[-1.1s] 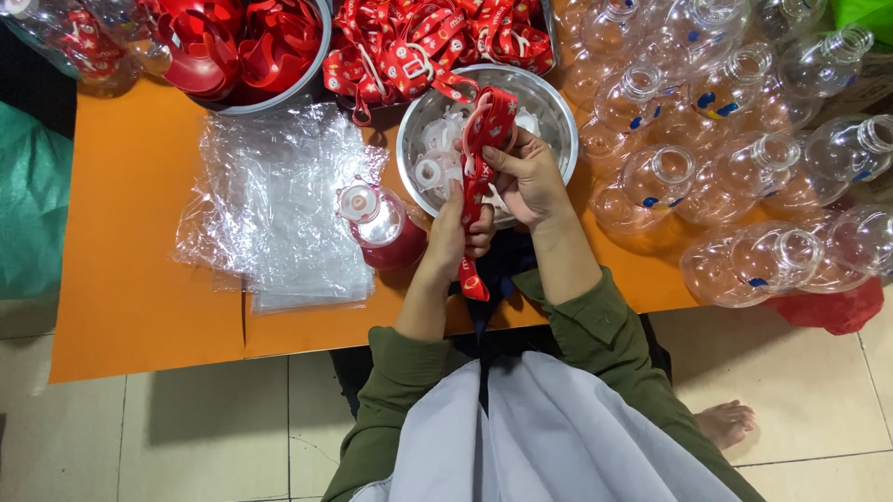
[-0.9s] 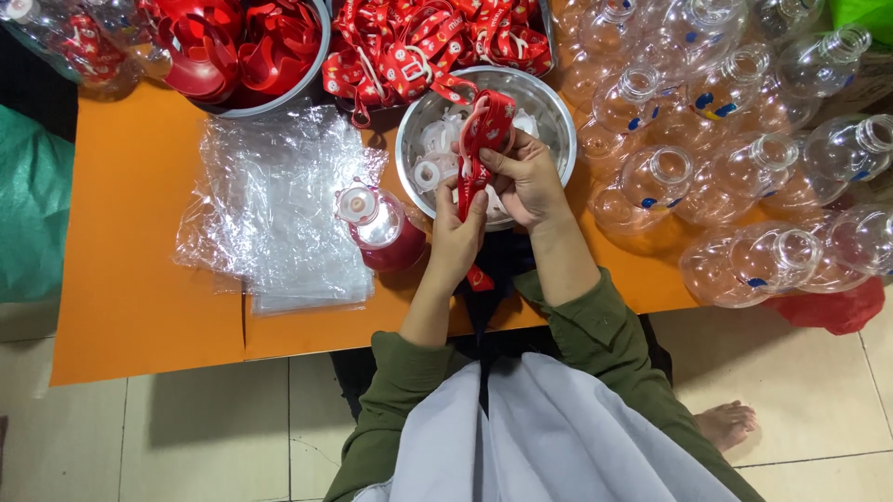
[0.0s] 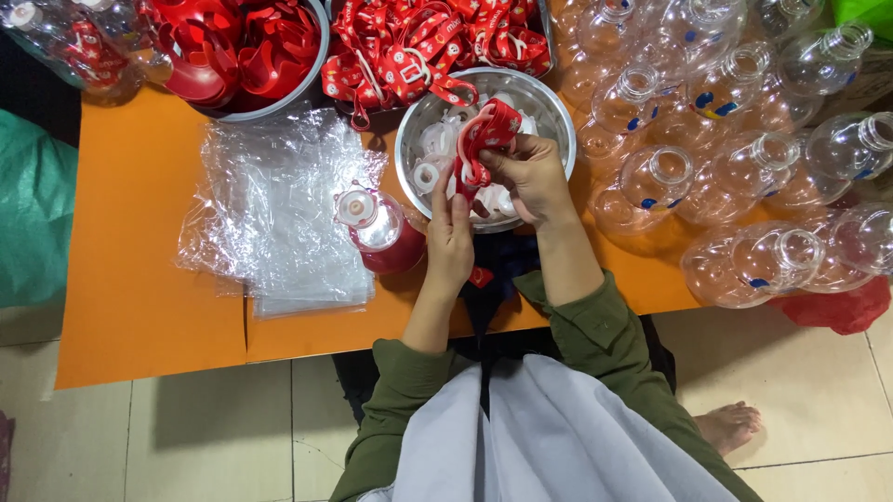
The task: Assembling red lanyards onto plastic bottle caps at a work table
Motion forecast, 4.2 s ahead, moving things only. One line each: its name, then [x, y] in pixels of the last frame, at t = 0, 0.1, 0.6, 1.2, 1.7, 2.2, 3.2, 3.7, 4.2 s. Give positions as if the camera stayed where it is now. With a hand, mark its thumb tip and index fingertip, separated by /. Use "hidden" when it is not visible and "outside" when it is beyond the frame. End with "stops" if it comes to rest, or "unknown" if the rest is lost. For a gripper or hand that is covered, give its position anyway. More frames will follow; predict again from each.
red patterned lanyard: [480, 148] [477, 150] [475, 172] [461, 193] [464, 188] [482, 168] [480, 168] [471, 160] [478, 163]
left hand: [455, 194]/[448, 158] [482, 198]/[462, 164] [477, 185]/[492, 191] [443, 173]/[463, 169] [458, 186]/[469, 179] [464, 197]/[482, 189] [489, 201]/[484, 192] [463, 184]/[467, 199] [476, 186]/[472, 207]
right hand: [478, 152]/[487, 144] [469, 155]/[480, 144] [459, 152]/[462, 148] [462, 180]/[450, 182] [452, 184]/[448, 153] [473, 143]/[479, 127] [472, 140]/[479, 129] [469, 152]/[471, 130] [475, 148]/[480, 126]

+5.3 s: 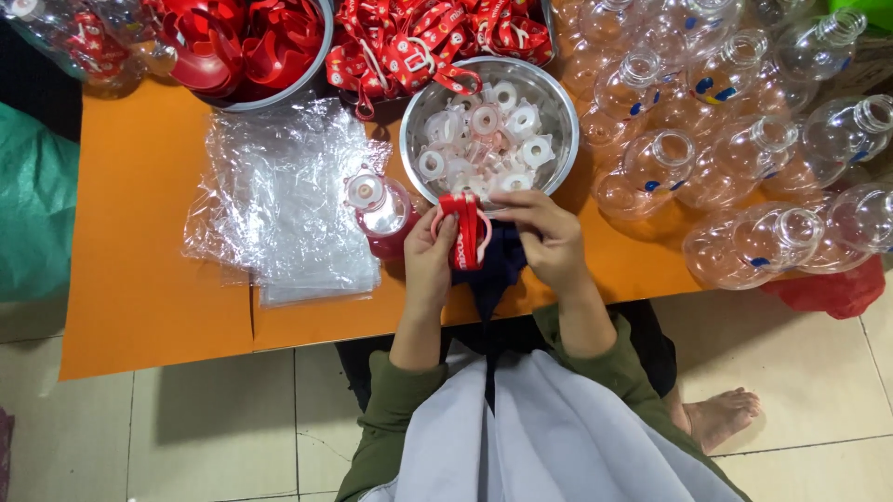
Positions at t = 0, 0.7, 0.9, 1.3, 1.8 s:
red patterned lanyard: [462, 230] [465, 263] [471, 259] [471, 254] [464, 244]
dark blue cloth: [497, 268] [550, 226] [548, 225] [553, 232] [553, 232]
left hand: [455, 217]/[455, 198] [460, 254]/[462, 251] [467, 250]/[468, 244] [464, 258]/[453, 237] [484, 287]/[472, 255]
right hand: [515, 217]/[493, 218] [505, 271]/[499, 260] [507, 258]/[495, 246] [478, 257]/[484, 233] [477, 254]/[481, 229]

